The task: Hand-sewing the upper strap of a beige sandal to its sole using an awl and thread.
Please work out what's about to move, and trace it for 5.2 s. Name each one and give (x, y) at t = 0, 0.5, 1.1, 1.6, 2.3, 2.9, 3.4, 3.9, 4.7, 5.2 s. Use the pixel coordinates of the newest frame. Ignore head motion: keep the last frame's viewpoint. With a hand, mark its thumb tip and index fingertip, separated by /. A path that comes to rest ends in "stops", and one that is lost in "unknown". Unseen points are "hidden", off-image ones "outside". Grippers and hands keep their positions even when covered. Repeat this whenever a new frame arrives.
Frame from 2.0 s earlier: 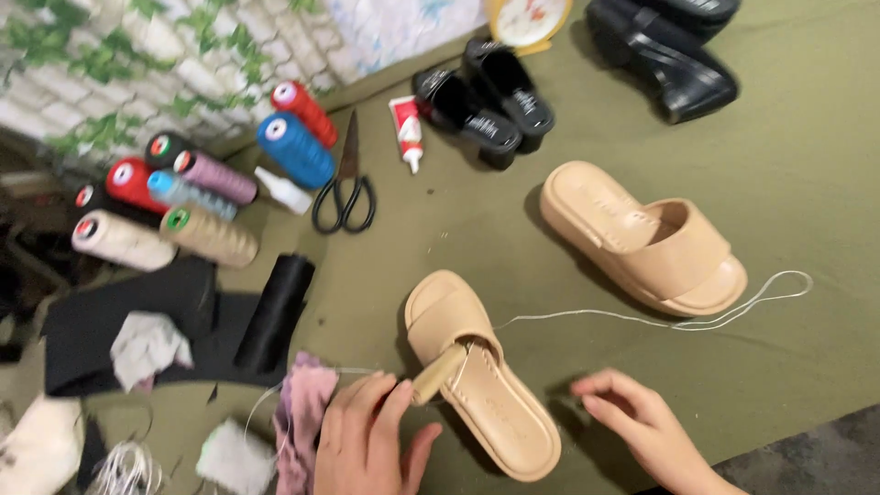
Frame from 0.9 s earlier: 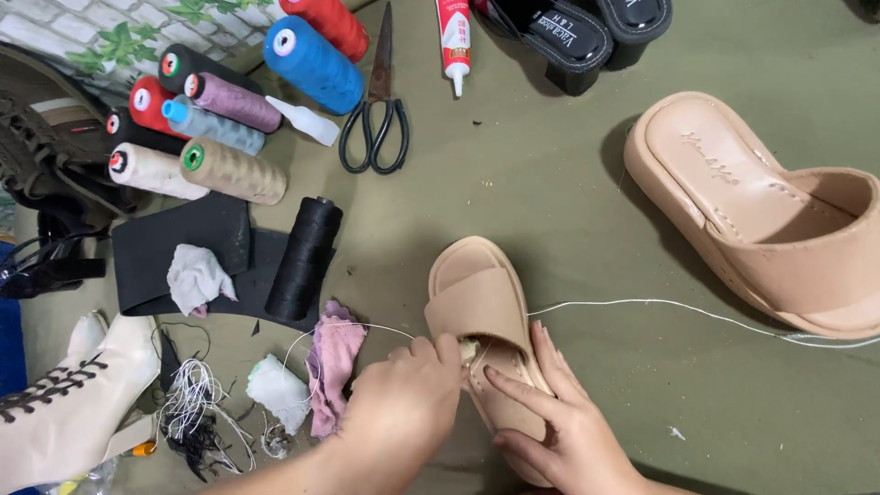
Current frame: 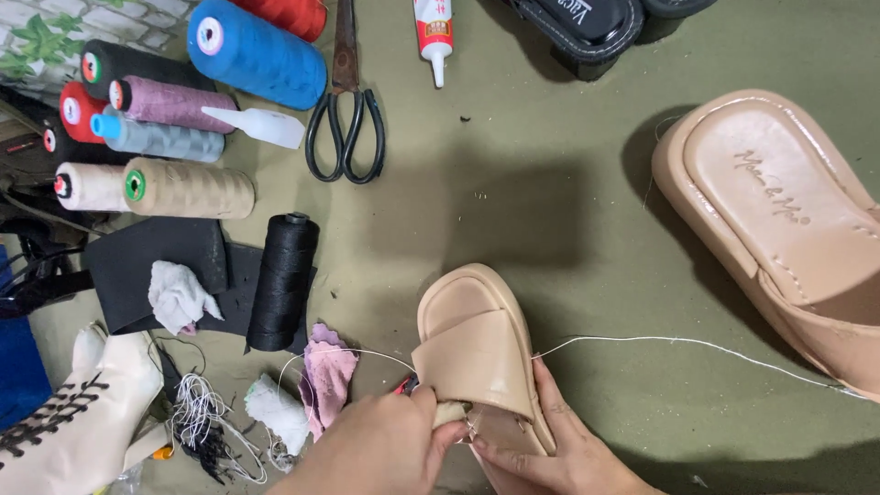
beige platform sandal: (481, 378) (479, 371) (477, 367) (482, 367) (483, 364) (489, 374) (489, 410) (503, 409) (507, 378) (502, 370)
left hand: (460, 425)/(419, 432) (467, 423)/(436, 434) (467, 422)/(434, 441) (470, 423)/(437, 437) (468, 425)/(426, 416) (462, 426)/(430, 424) (462, 445)/(439, 438) (459, 445)/(432, 435) (463, 433)/(434, 415) (472, 428)/(446, 421)
right hand: (513, 490)/(475, 453) (509, 490)/(473, 452) (504, 482)/(473, 437) (508, 483)/(477, 441) outside/(473, 444) (506, 489)/(477, 435) (511, 494)/(482, 444) (513, 494)/(487, 443) (515, 485)/(486, 440) (518, 490)/(484, 447)

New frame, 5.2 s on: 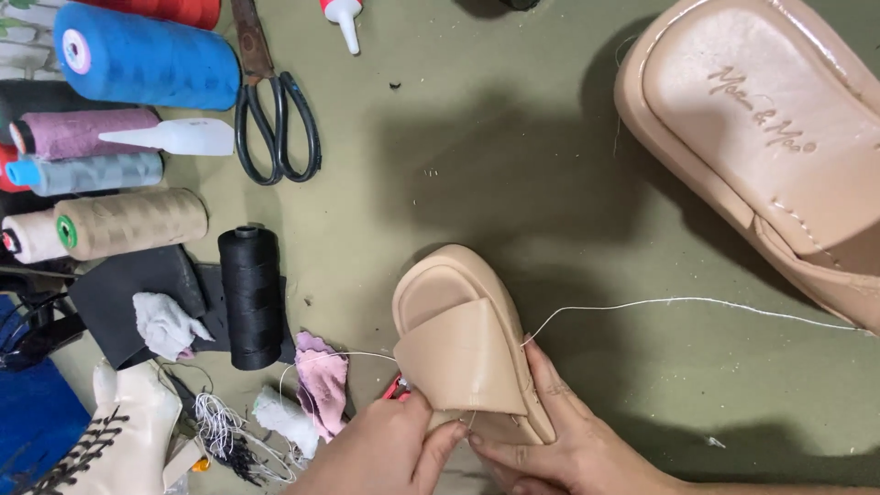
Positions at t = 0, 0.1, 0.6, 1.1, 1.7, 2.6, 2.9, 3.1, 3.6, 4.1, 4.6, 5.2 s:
beige platform sandal: (470, 368) (472, 368) (475, 363) (478, 371) (478, 416) (452, 442) (439, 421) (438, 413) (436, 409) (432, 394) (474, 386) (478, 380)
wooden-handled awl: (444, 418) (446, 418) (465, 410) (457, 405) (427, 447) (405, 418) (347, 425) (346, 420) (345, 418) (344, 402) (379, 379) (386, 379)
white sewing thread: (588, 308) (588, 308) (588, 308) (588, 308) (588, 308) (588, 308) (588, 308) (588, 308) (564, 343) (513, 370) (552, 326) (495, 347)
left hand: (459, 425)/(435, 417) (460, 423)/(434, 416) (478, 415)/(433, 433) (478, 404)/(452, 424) (452, 488)/(390, 414) (403, 421)/(359, 397) (355, 426)/(324, 402) (358, 420)/(328, 397) (358, 417)/(316, 399) (357, 404)/(323, 383) (396, 384)/(366, 360) (410, 384)/(370, 370)
right hand: (519, 479)/(473, 444) (520, 479)/(474, 444) (529, 478)/(478, 450) (503, 486)/(461, 447) outside/(469, 447) outside (547, 463)/(510, 389) (530, 456)/(500, 402) (662, 450)/(665, 458) outside (568, 388)/(547, 374) (480, 453)/(475, 428)

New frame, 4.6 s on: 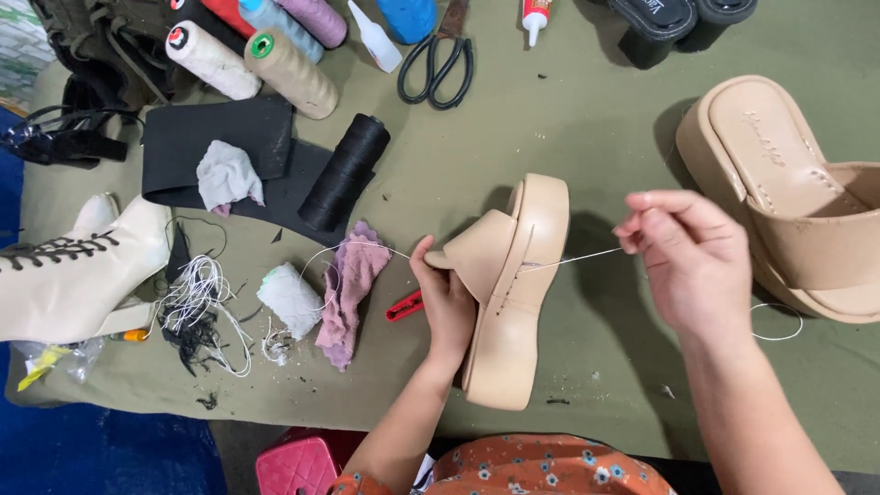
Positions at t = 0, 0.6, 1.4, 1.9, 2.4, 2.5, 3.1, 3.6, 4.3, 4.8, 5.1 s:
beige platform sandal: (512, 289) (512, 290) (511, 291) (539, 301) (556, 300) (554, 299) (553, 288) (545, 303) (530, 315) (527, 310) (520, 311)
wooden-handled awl: (439, 258) (438, 266) (437, 267) (458, 292) (488, 301) (485, 307) (509, 326) (510, 337) (512, 340) (509, 347) (504, 355)
white sewing thread: (591, 256) (543, 261) (540, 269) (571, 266) (588, 262) (705, 304) (713, 314) stops
left hand: (455, 263)/(433, 243) (454, 278)/(430, 253) (453, 282)/(428, 251) (474, 301)/(446, 277) (510, 316)/(465, 297) (505, 317)/(463, 311) (522, 331)/(498, 355) (507, 322)/(514, 361) (519, 350)/(510, 373) (512, 359)/(509, 380) (494, 357)/(508, 392)
right hand: (645, 217)/(636, 204) (547, 279)/(562, 247) (546, 289)/(558, 252) (584, 261)/(574, 263) (613, 267)/(595, 262) (617, 272)/(588, 260) (564, 348)/(577, 243) (550, 338)/(577, 258) (538, 355)/(564, 266) (536, 350)/(558, 263) (531, 354)/(550, 261)

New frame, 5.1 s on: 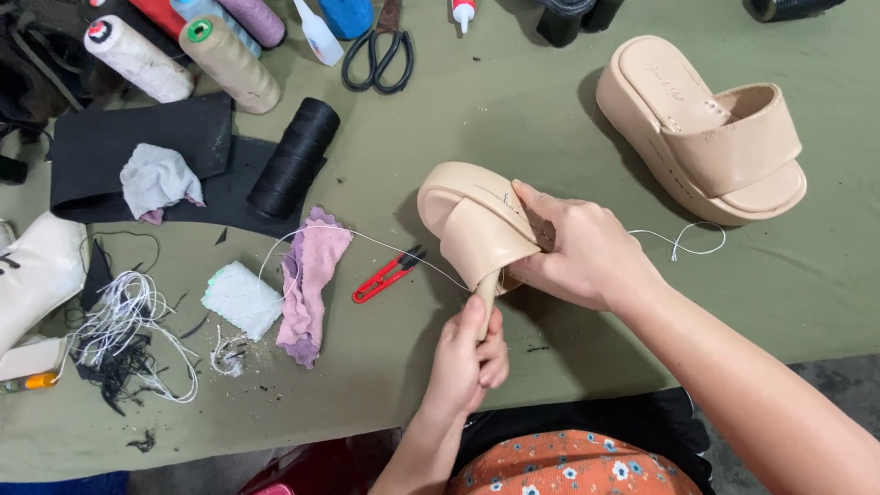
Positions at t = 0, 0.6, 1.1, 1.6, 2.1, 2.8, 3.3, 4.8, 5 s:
wooden-handled awl: (485, 296) (482, 300) (484, 299) (481, 309) (481, 308) (478, 313) (479, 314) stops
white sewing thread: (657, 235) (657, 235) (657, 235) (657, 235) (657, 235) (657, 235) (657, 235) (657, 235) (494, 260)
left hand: (476, 298)/(495, 332) (494, 310)/(478, 334) (484, 311)/(488, 337) (464, 308)/(480, 343) (471, 312)/(490, 344) (464, 312)/(483, 350) (461, 314)/(478, 350) (466, 327)/(491, 365) (485, 345)/(495, 376)
right hand: (516, 267)/(518, 186) (517, 268)/(518, 185) (511, 272)/(517, 186) (510, 272)/(517, 187) (516, 269)/(514, 187) (516, 272)/(515, 186) (521, 272)/(516, 186) (521, 266)/(517, 183) (520, 249)/(524, 176)

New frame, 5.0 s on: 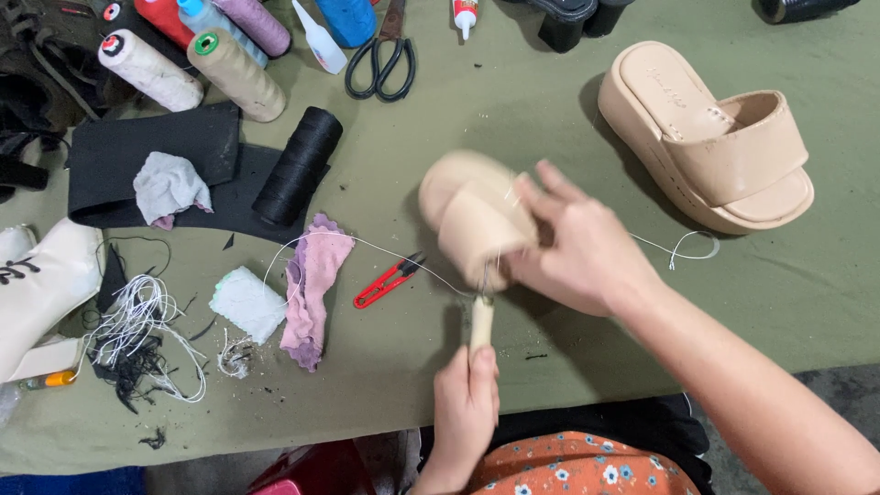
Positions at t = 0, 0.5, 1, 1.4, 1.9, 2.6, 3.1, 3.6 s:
beige platform sandal: (495, 227) (542, 210) stops
wooden-handled awl: (481, 325) (484, 325) (475, 319) (476, 291) (477, 286) (455, 306) (486, 324) (486, 324)
white sewing thread: (495, 264) (521, 213) (533, 207) (534, 207) (529, 219) (539, 204) (529, 215) (517, 220)
left hand: (482, 351)/(492, 381) (487, 346)/(474, 380) (477, 336)/(446, 356) (477, 308)/(461, 317) (479, 305)/(459, 328) (459, 324)/(440, 327) (524, 206)/(519, 194) (506, 223)/(499, 228)
right hand: (515, 257)/(521, 184) (535, 203)/(575, 141) (575, 210)/(605, 154) (559, 220)/(559, 196) (541, 217)/(539, 199) (547, 202)/(550, 200) (531, 202)/(531, 205) (527, 191)/(537, 195)

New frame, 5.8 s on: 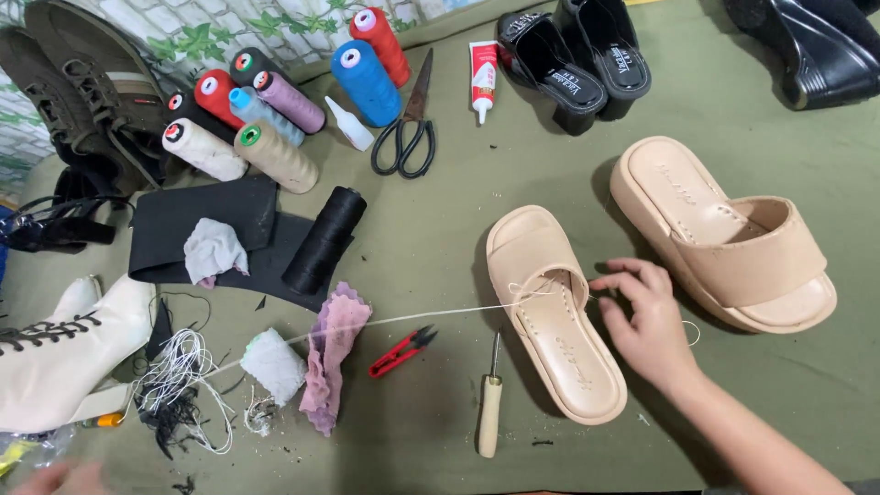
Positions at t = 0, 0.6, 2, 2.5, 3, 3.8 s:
beige platform sandal: (553, 309) (535, 324) (521, 328) (521, 327) (503, 331) (503, 331)
white sewing thread: hidden (595, 293) hidden hidden (608, 279) (596, 284)
right hand: (603, 303)/(595, 285) (625, 295)/(625, 301) unknown

